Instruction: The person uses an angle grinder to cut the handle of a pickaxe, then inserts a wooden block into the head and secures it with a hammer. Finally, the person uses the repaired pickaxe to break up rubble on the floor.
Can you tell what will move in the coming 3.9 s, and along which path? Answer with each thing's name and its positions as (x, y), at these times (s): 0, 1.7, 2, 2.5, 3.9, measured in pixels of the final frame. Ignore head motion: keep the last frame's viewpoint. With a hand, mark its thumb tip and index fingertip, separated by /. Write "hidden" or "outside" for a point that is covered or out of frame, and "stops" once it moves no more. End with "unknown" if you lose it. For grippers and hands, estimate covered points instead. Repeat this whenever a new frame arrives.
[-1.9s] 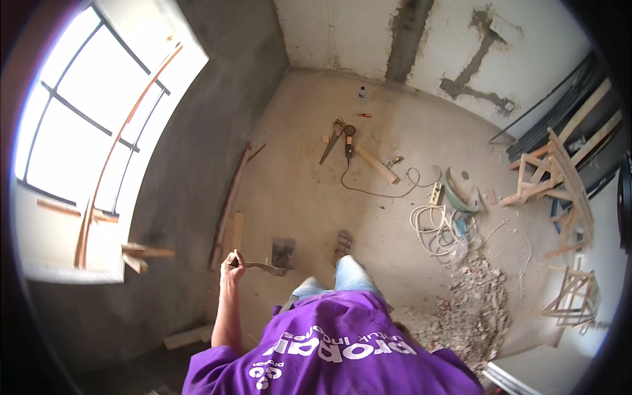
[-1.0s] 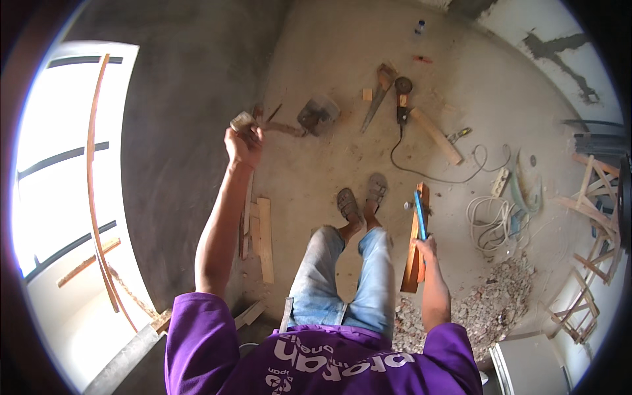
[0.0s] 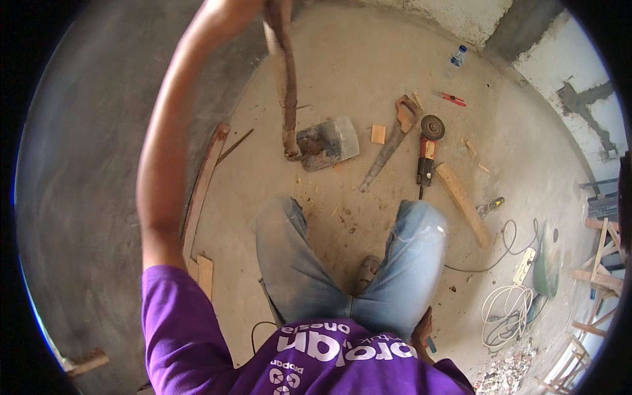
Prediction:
hoe with long wooden handle: (286, 84) (294, 114) (302, 117) (287, 126) (324, 71)
red and black angle grinder: (428, 150) (460, 174) (493, 190) (457, 186) (445, 203)
reddish-brown wooden block: (425, 326) (424, 282) stops
blue metal bar: (432, 345) (416, 310) (416, 310) hidden hidden
left hand: outside outside outside outside (419, 277)/(419, 255)
right hand: (418, 316)/(433, 306) (451, 190)/(448, 182) (495, 208)/(479, 180) (473, 195)/(445, 185) (483, 215)/(445, 185)

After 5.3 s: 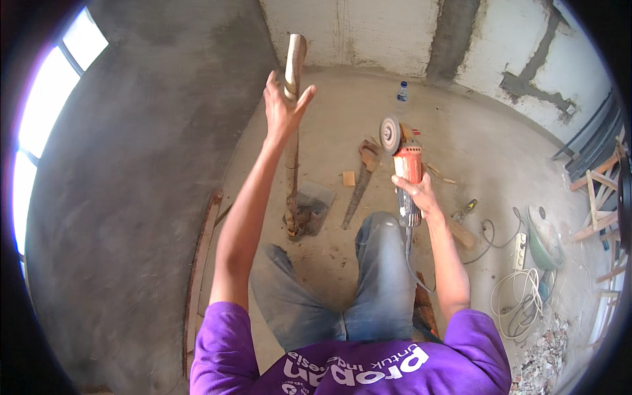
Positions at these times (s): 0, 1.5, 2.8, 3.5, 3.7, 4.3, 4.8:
hoe with long wooden handle: (292, 158) (278, 199) stops
red and black angle grinder: (407, 170) (313, 195) stops
left hand: (314, 93)/(277, 81) (206, 87)/(217, 98) stops
right hand: (396, 182)/(404, 168) (309, 207)/(314, 189) stops

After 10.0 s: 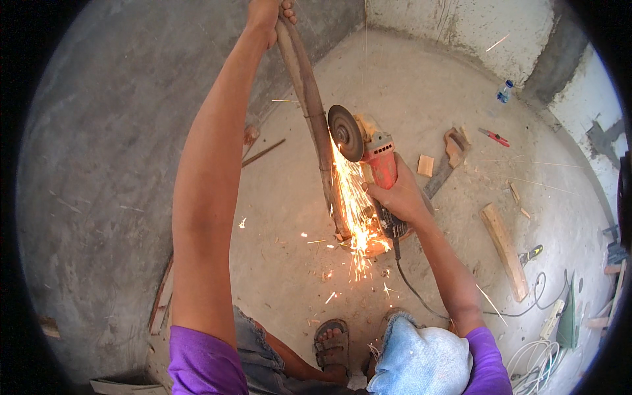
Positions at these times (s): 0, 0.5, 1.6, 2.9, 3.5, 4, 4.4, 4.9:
hoe with long wooden handle: (325, 163) (325, 163) (324, 162) (326, 162) (325, 162) (311, 163) (301, 164) (283, 167)
red and black angle grinder: (381, 169) (381, 168) (380, 168) (382, 171) (392, 172) (435, 193) (480, 190) (513, 221)
left hand: outside outside outside outside outside outside/(254, 8) (217, 2)/(238, 13) (209, 23)/(218, 26)
right hand: (369, 185)/(383, 158) (368, 186)/(382, 159) (366, 186)/(383, 157) (365, 188)/(384, 157) (377, 188)/(393, 166) (430, 196)/(437, 187) (483, 195)/(467, 187) (514, 220)/(501, 222)

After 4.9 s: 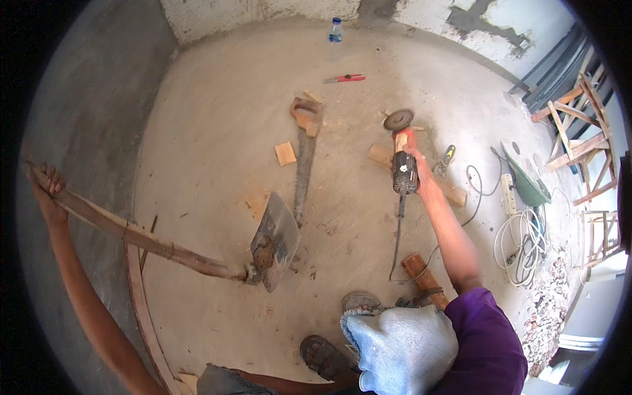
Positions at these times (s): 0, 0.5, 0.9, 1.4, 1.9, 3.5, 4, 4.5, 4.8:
hoe with long wooden handle: (166, 249) (155, 271) (171, 252) (171, 255) (177, 255) hidden hidden hidden (154, 154)
red and black angle grinder: (404, 153) (395, 136) (417, 138) (422, 142) (410, 138) stops
reddish-brown wooden block: (427, 282) (427, 282) (427, 282) (427, 282) (432, 292) (435, 302) stops
blue metal bar: hidden hidden hidden hidden (435, 319) (448, 322) (437, 332) (421, 352) (421, 352)
claw hammer with orange handle: hidden hidden hidden hidden (448, 317) (448, 317) (448, 317) (453, 317) (434, 328)
left hand: (38, 170)/(46, 164) (39, 199)/(39, 187) (30, 177)/(47, 172) (34, 190)/(44, 180) (34, 172)/(47, 175) unknown
right hand: (406, 149)/(393, 158) (406, 127)/(399, 131) (421, 129)/(412, 132) (415, 143)/(414, 149) (420, 291)/(435, 275) (419, 317)/(430, 306) (401, 332)/(403, 326) (422, 318)/(430, 308) (422, 331)/(425, 321)

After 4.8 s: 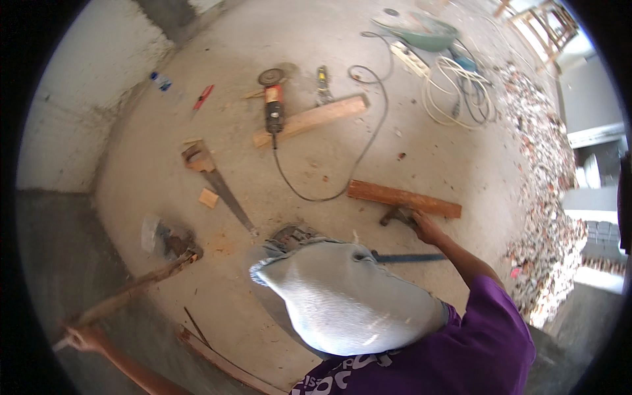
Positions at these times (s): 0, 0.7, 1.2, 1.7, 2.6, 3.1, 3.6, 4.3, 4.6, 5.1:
hoe with long wooden handle: (143, 282) (129, 261) (101, 264) (101, 264) (131, 257) (146, 316) (158, 337) (116, 372) (116, 369) (106, 303)
reddish-brown wooden block: (405, 199) (393, 182) (242, 145) (177, 187) (164, 225) (185, 217) (182, 257) (183, 291) (181, 298) (188, 299)
claw hammer with orange handle: (415, 223) (411, 247) stops
left hand: (66, 321)/(69, 317) (61, 240)/(60, 246) (266, 143)/(244, 112) (200, 205)/(171, 202) (124, 265)/(117, 250) (156, 324)/(156, 323) (191, 347)/(191, 338) (149, 344)/(178, 337) (149, 343)/(169, 334) (162, 322)/(155, 318)
right hand: (415, 226)/(412, 217) (377, 187)/(371, 172) (241, 207)/(227, 200) (182, 197)/(160, 145) (176, 235)/(151, 188) (187, 234)/(169, 190) (200, 271)/(169, 242) (195, 297)/(177, 279) (183, 292)/(166, 277) (195, 321)/(182, 290)

